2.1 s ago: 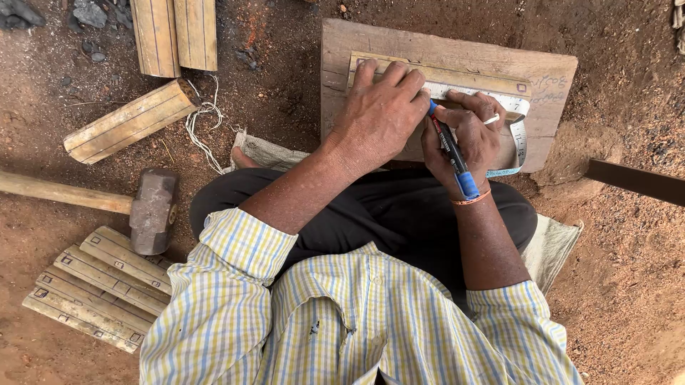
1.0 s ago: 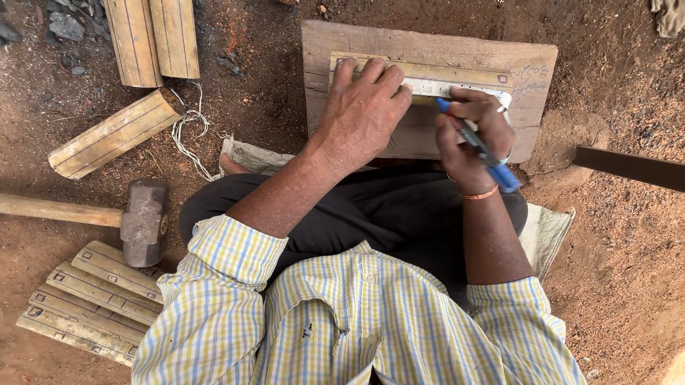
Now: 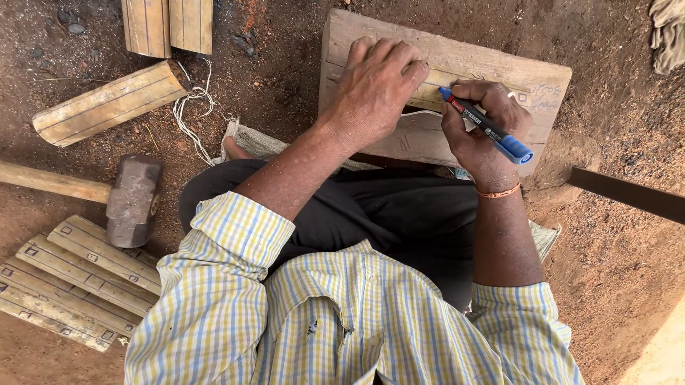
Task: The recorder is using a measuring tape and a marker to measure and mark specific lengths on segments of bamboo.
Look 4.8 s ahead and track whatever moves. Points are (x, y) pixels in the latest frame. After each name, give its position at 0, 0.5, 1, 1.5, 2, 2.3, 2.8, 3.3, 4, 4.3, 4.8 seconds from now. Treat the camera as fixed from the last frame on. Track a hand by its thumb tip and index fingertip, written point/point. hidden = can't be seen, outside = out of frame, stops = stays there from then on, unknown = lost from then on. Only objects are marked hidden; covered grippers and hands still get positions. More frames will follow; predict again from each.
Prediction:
blue marker pen: (486, 125) (484, 127) (478, 134) (481, 126) (492, 131) (503, 125) (500, 126) (493, 135) (504, 119) (512, 125) (486, 116)
right hand: (448, 101)/(460, 94) (446, 104)/(458, 95) (439, 112)/(450, 105) (445, 104)/(456, 95) (453, 104)/(462, 97) (467, 99)/(479, 91) (461, 104)/(472, 101) (457, 112)/(467, 107) (467, 97)/(479, 88) (468, 102)/(479, 96) (447, 97)/(457, 89)

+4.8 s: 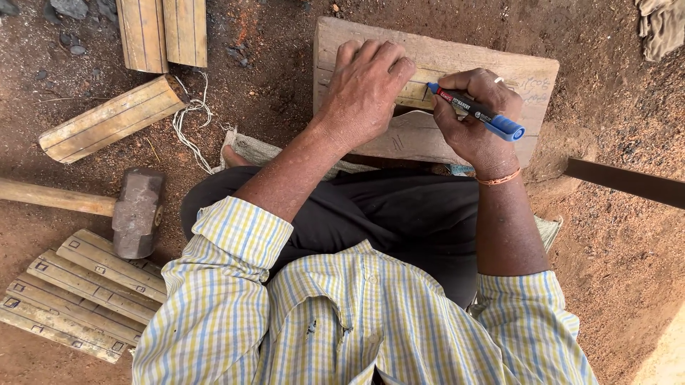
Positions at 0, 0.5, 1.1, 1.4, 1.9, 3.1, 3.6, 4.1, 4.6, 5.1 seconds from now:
blue marker pen: (475, 111) (474, 107) (497, 127) (517, 162) (468, 130) (486, 130) (495, 147) (498, 146) (493, 142) (491, 145)
bamboo segment with drawn lines: (424, 88) (423, 87) (432, 82) (453, 89) (473, 102) (429, 88) (437, 83) stops
left hand: (386, 87)/(407, 67) (385, 86)/(407, 68) (384, 85)/(409, 61) (388, 102)/(406, 66) (377, 250)/(380, 240) (351, 136)/(352, 88) (352, 75)/(361, 22) (351, 73)/(359, 20) (349, 88)/(355, 50) (386, 89)/(407, 41)
right hand: (435, 96)/(444, 87) (436, 94)/(443, 84) (456, 105)/(468, 95) (515, 130)/(532, 116) (461, 114)/(479, 89) (480, 115)/(502, 90) (493, 120)/(518, 103) (493, 120)/(519, 102) (490, 116)/(512, 101) (488, 121)/(507, 104)

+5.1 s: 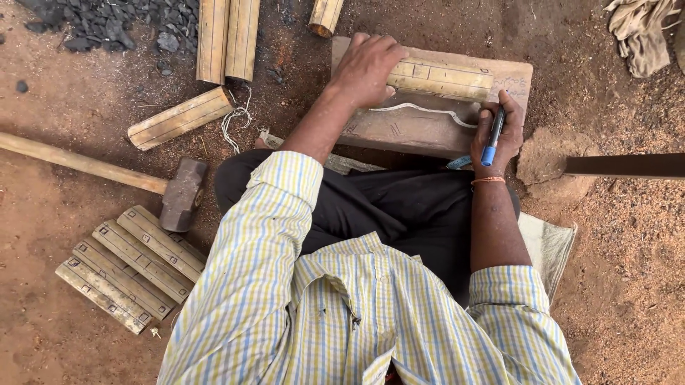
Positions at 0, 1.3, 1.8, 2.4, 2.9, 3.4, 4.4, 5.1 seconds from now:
blue marker pen: (495, 134) hidden hidden (358, 221) (256, 292) (256, 305) (259, 284) (403, 210)
measuring tape: (444, 112) (444, 112) (444, 112) (444, 112) (444, 112) (444, 112) (444, 112) (451, 198)
bamboo segment with drawn lines: (428, 77) (105, 222) (56, 338) (73, 365) stops
left hand: (392, 94)/(405, 51) (139, 224)/(129, 193) (80, 325)/(65, 334) (236, 274)/(225, 251) (275, 270)/(256, 239) (285, 275)/(257, 232) (263, 198)/(245, 167) (331, 65)/(300, 24)

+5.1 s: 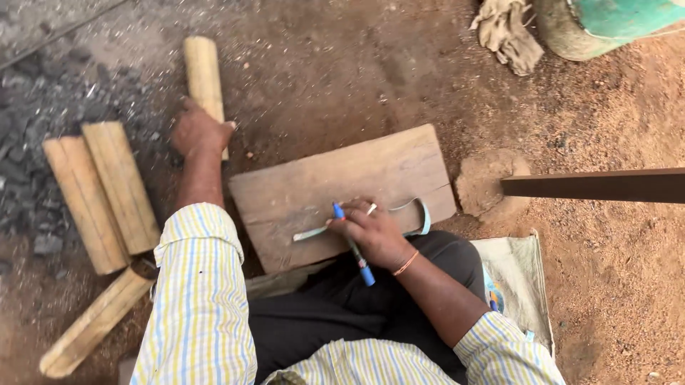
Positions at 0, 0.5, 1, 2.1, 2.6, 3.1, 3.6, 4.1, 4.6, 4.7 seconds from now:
blue marker pen: (353, 244) (450, 200) (470, 193) (463, 190) (456, 190) (466, 184) (479, 185) (473, 190) (464, 184) (463, 182)
measuring tape: (391, 211) (415, 182) (444, 183) (452, 206) stops
bamboo segment with drawn lines: (204, 91) (286, 145) (320, 185) (391, 208) (403, 201) (400, 210) (386, 210) (397, 208) (421, 209) (419, 207)
left hand: (233, 127)/(185, 102) (267, 187)/(253, 134) (298, 220)/(284, 174) (410, 229)/(397, 198) (430, 243)/(430, 215) (415, 260)/(418, 253) (387, 252)/(365, 230) (407, 249)/(390, 221) (444, 256)/(460, 250) (449, 255)/(465, 248)
right hand: (346, 228)/(330, 218) (448, 172)/(448, 166) (463, 175)/(468, 166) (461, 172)/(463, 164) (452, 173)/(455, 166) (463, 166)/(463, 159) (493, 162)/(481, 160) (475, 170)/(472, 166) (460, 167)/(463, 159) (458, 167)/(461, 160)

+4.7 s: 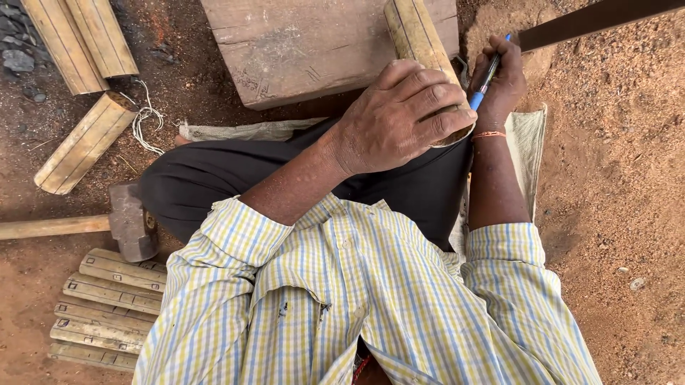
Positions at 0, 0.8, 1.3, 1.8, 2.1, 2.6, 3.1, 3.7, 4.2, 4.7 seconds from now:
blue marker pen: (489, 74) (482, 101) (482, 104) (434, 106) (432, 105) (416, 96) (346, 28) (354, 5) (326, 59) (311, 59)
bamboo segment with drawn lines: (425, 59) outside (393, 37) (407, 64) (405, 60) (399, 55) (333, 23) (342, 1) outside outside
left hand: (451, 127)/(472, 113) (439, 31)/outside (386, 87)/(364, 68) (415, 135)/(409, 111) (412, 138)/(388, 124) (397, 132)/(367, 116) (278, 33)/(278, 61) (311, 63)/(268, 28) (301, 57)/(254, 11) (301, 61)/(266, 8)
right hand: (487, 54)/(493, 42) (482, 77)/(486, 67) (489, 83)/(491, 76) (420, 91)/(437, 66) (419, 88)/(432, 67) (394, 78)/(412, 54) (348, 51)/outside (355, 26)/outside (292, 61)/(292, 33) (277, 49)/(274, 42)

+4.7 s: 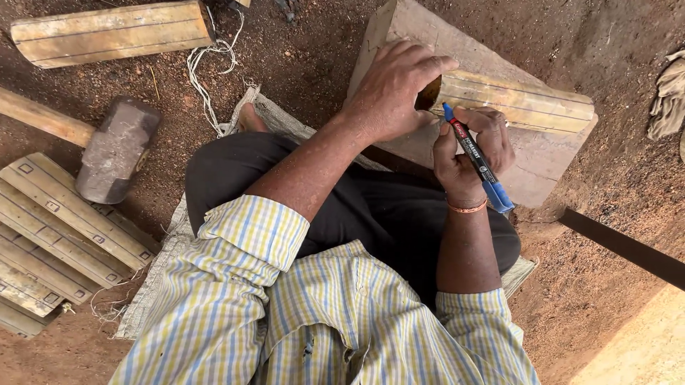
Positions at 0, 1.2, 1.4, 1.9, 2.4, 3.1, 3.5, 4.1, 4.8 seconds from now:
blue marker pen: (477, 157) (474, 155) (483, 152) (477, 152) (476, 150) (488, 147) (479, 148) stops

